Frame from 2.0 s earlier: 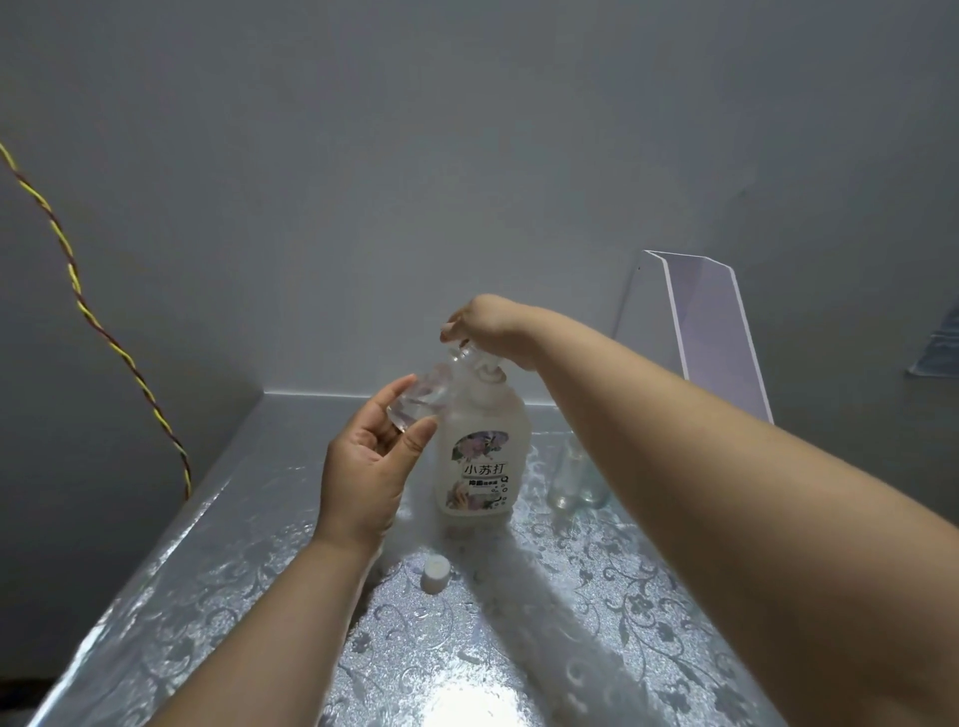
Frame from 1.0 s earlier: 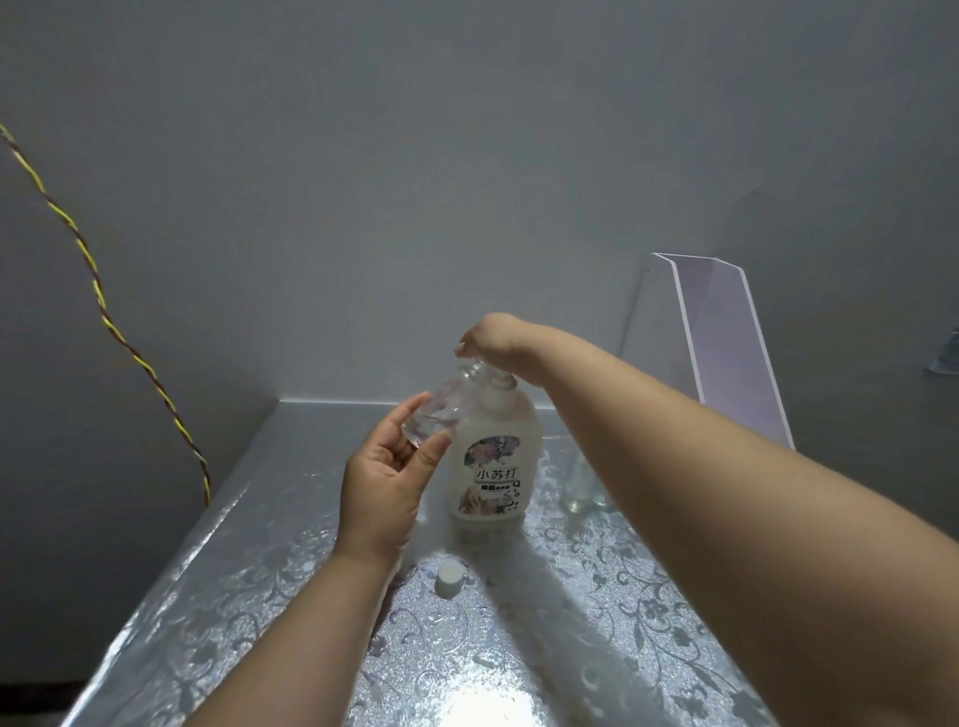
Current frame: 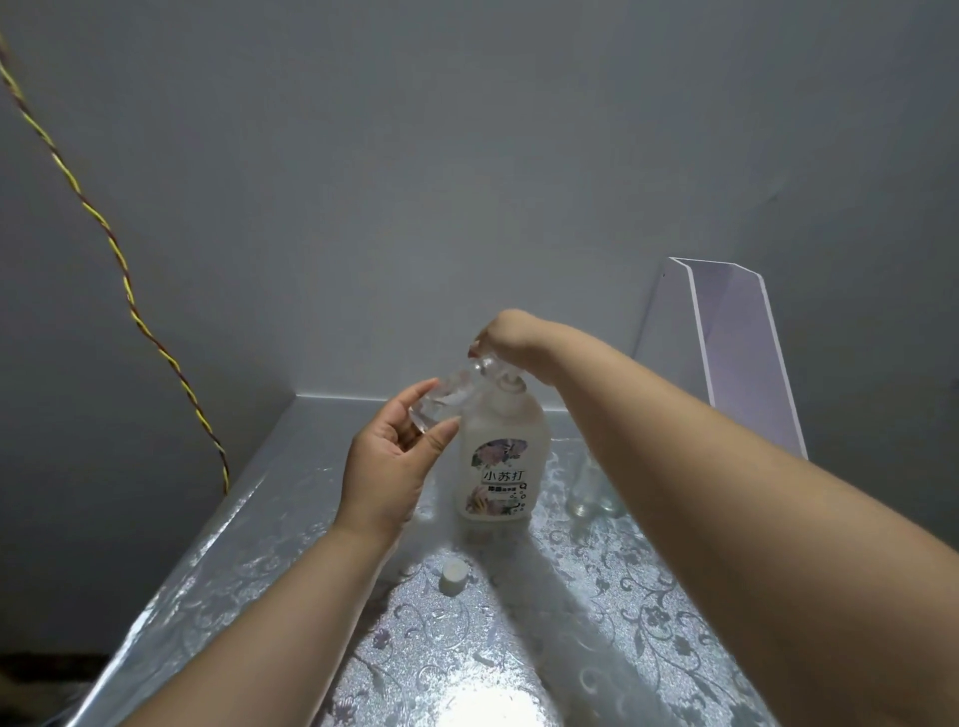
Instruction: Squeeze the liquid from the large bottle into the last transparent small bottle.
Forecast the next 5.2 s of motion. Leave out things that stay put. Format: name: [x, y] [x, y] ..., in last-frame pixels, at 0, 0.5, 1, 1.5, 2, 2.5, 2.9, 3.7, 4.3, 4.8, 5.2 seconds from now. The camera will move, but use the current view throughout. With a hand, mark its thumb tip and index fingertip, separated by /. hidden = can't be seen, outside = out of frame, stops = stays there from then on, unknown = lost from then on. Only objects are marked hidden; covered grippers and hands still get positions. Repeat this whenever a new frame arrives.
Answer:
left hand: [458, 420]/[442, 377] [454, 420]/[437, 379] [457, 428]/[437, 382] [457, 437]/[438, 395] [455, 432]/[436, 390] [453, 424]/[430, 379] [455, 428]/[435, 387] [455, 423]/[435, 382] [454, 420]/[436, 382] [453, 426]/[433, 388] [455, 436]/[435, 397]

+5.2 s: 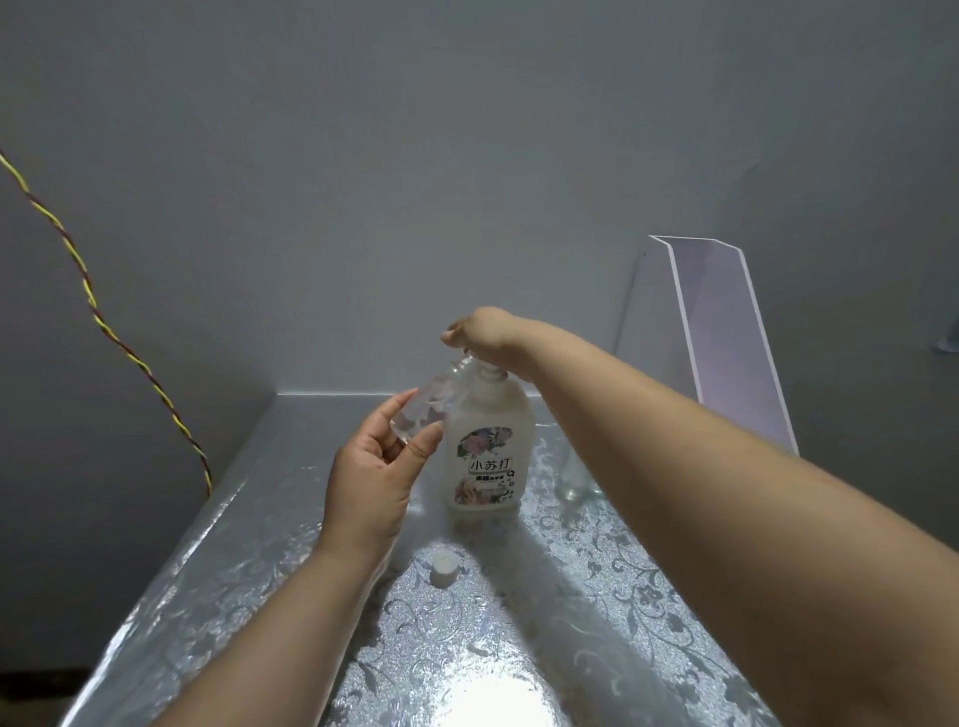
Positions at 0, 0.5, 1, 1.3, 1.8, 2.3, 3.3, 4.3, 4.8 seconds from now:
left hand: [438, 427]/[416, 388] [439, 421]/[416, 382] [435, 415]/[414, 376] [444, 426]/[423, 384] [440, 421]/[420, 385] [441, 410]/[418, 371] [438, 425]/[419, 394] [445, 407]/[422, 369] [451, 410]/[426, 376]
right hand: [447, 336]/[456, 343] [447, 332]/[453, 342] [441, 317]/[451, 336] [444, 333]/[451, 350] [443, 322]/[451, 343] [436, 302]/[450, 331] [436, 325]/[448, 349] [428, 303]/[444, 336] [430, 301]/[448, 328]

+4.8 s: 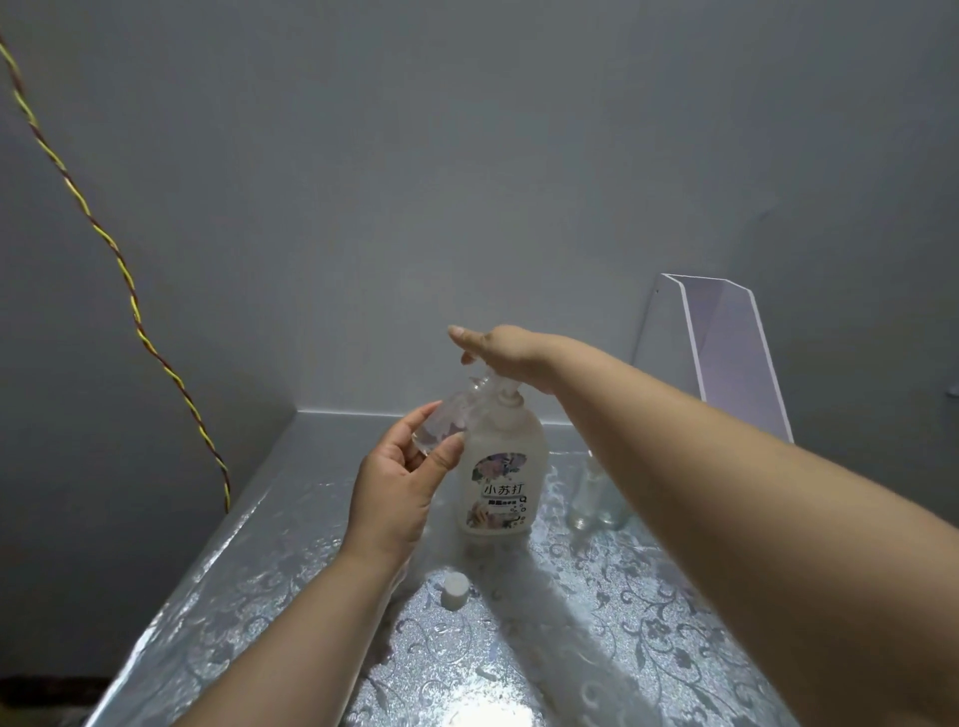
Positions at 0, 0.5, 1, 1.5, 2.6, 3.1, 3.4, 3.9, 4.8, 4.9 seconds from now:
small clear bottle: [453, 415] [451, 425] [452, 422] [450, 417] [454, 417] [453, 425] [454, 414] [454, 421] [377, 456] [366, 462]
left hand: [470, 435]/[447, 402] [465, 454]/[447, 415] [466, 453]/[450, 416] [465, 444]/[449, 406] [467, 443]/[448, 405] [462, 452]/[443, 414] [464, 441]/[446, 405] [464, 447]/[445, 409] [377, 481]/[382, 450] [364, 489]/[372, 456]
right hand: [453, 330]/[468, 356] [448, 344]/[459, 372] [448, 346]/[458, 375] [447, 342]/[461, 373] [450, 334]/[466, 366] [443, 343]/[460, 374] [445, 326]/[461, 365] [448, 327]/[463, 359] [432, 458]/[421, 461] [427, 545]/[426, 522]

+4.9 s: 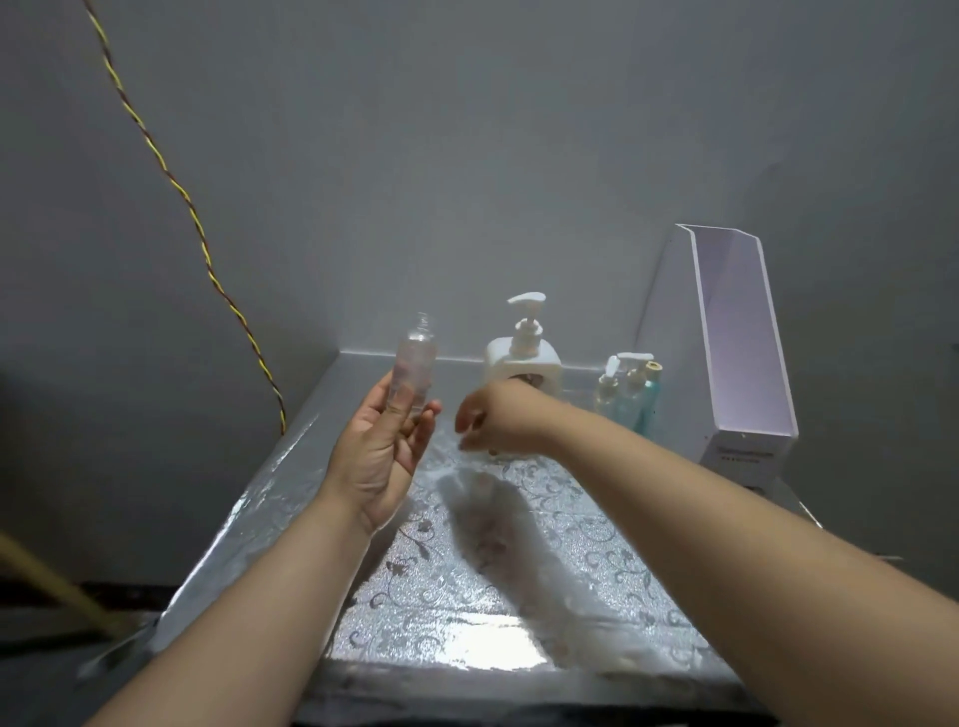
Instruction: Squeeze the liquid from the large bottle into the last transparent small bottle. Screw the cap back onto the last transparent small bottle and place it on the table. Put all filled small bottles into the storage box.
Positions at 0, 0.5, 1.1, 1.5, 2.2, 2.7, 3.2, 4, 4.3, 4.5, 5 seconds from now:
small clear bottle: [412, 367] [426, 394] [452, 400] [466, 390] [476, 392] [540, 394] [632, 431] stops
small white screw cap: [477, 490] [469, 356] [460, 349] [473, 340] [491, 343] [558, 348] [645, 387] [641, 391] stops
large white pump bottle: [521, 378] [521, 378] [521, 378] [521, 378] [521, 378] [521, 378] [521, 378] [537, 357] [598, 310] [678, 271] [785, 307]
left hand: [412, 386]/[416, 365] [418, 408]/[434, 392] [441, 407]/[468, 389] [453, 398]/[485, 389] [466, 391]/[497, 393] [533, 389]/[552, 388] [599, 440]/[597, 416] [567, 376]/[522, 325] [610, 335]/[595, 274] [694, 295]/[652, 243] [748, 426]/[749, 366]
right hand: [460, 440]/[458, 427] [472, 360]/[460, 352] [451, 353]/[462, 345] [456, 338]/[495, 347] [476, 356]/[494, 348] [542, 344]/[558, 354] [639, 389]/[660, 398] [549, 347]/[573, 296] [574, 306]/[599, 267] [641, 255]/[685, 235] [743, 283]/[814, 277]

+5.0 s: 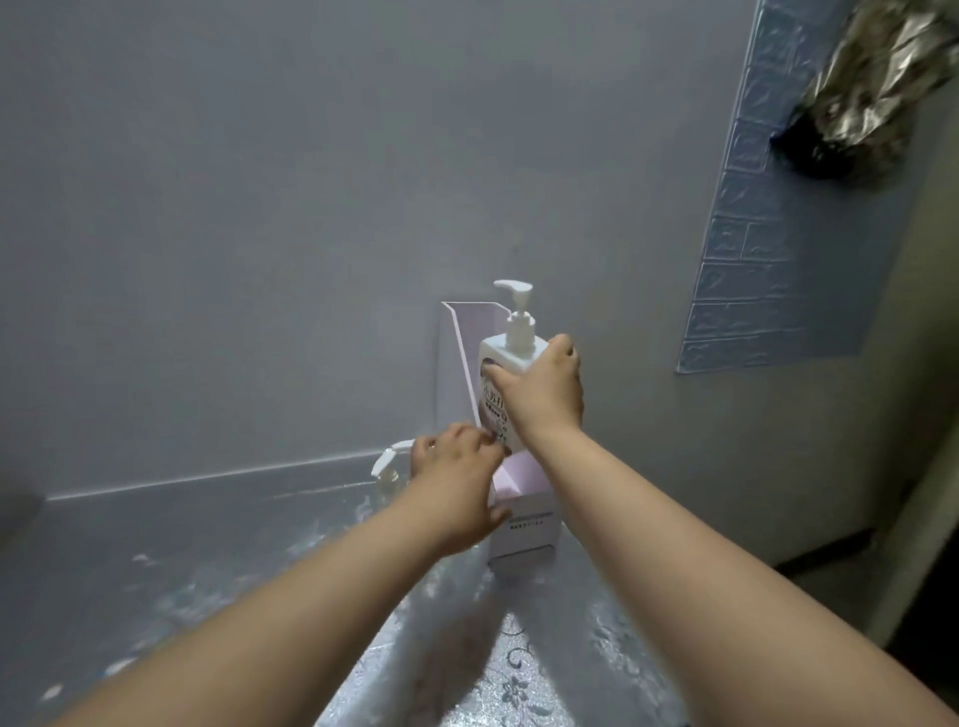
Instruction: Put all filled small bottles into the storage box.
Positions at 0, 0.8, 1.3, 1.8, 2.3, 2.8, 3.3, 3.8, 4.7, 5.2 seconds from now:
small clear bottle: [413, 527] [413, 527] [413, 527] [413, 527] [415, 529] [459, 449] [482, 440] [501, 432] stops
small white screw cap: [414, 486] [414, 486] [414, 486] [415, 487] [417, 489] [471, 408] [489, 415] [502, 420] stops
large white pump bottle: [514, 387] [500, 428] [490, 405] [472, 394] stops
small teal bottle: [435, 507] [435, 507] [435, 507] [435, 507] [435, 507] [435, 507] [435, 507] [434, 490] [513, 468] [509, 464]
small clear pump bottle with silver collar: [388, 483] [388, 483] [388, 483] [388, 483] [387, 500] [388, 501] [390, 497] [373, 498] [425, 459] [445, 449]
small clear pump bottle: [406, 454] [406, 454] [406, 454] [406, 454] [406, 454] [415, 489] [415, 487] [397, 485] [452, 443] [474, 440]
left hand: [516, 499]/[511, 437] [509, 523]/[519, 478] [508, 522]/[523, 482] [438, 456]/[442, 417] [392, 541]/[398, 496] [417, 532]/[396, 496] [428, 514]/[413, 488] [412, 516]/[396, 491] [470, 480]/[445, 433] [484, 470]/[471, 433]
right hand: [489, 361]/[545, 348] [510, 436]/[509, 445] [496, 454]/[494, 459] [471, 394]/[444, 374] [391, 513]/[412, 474] [444, 428]/[471, 429] [498, 418]/[494, 418] [439, 442]/[422, 433] [519, 427]/[507, 436] [452, 396]/[454, 395]

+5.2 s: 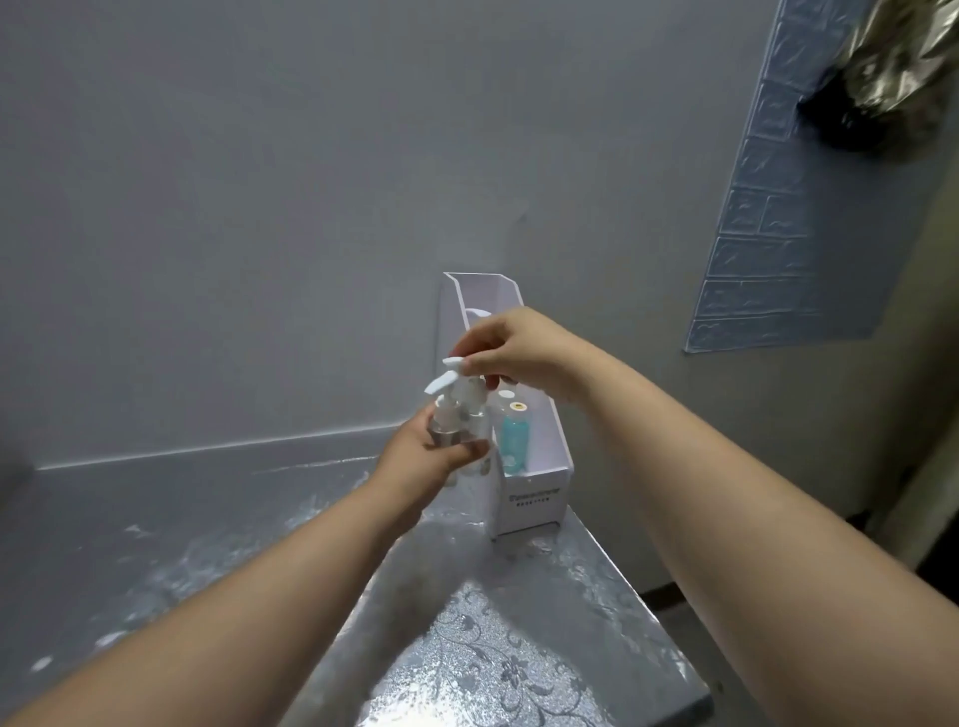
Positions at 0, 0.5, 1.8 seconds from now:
small clear pump bottle with silver collar: [445, 424] [433, 425] [544, 437]
small clear pump bottle: [475, 415] [525, 427] [529, 433]
left hand: [485, 446]/[472, 408] [477, 429]/[458, 415] [503, 459]/[484, 423]
right hand: [453, 370]/[455, 369] [520, 379]/[518, 379] [547, 403]/[539, 389]

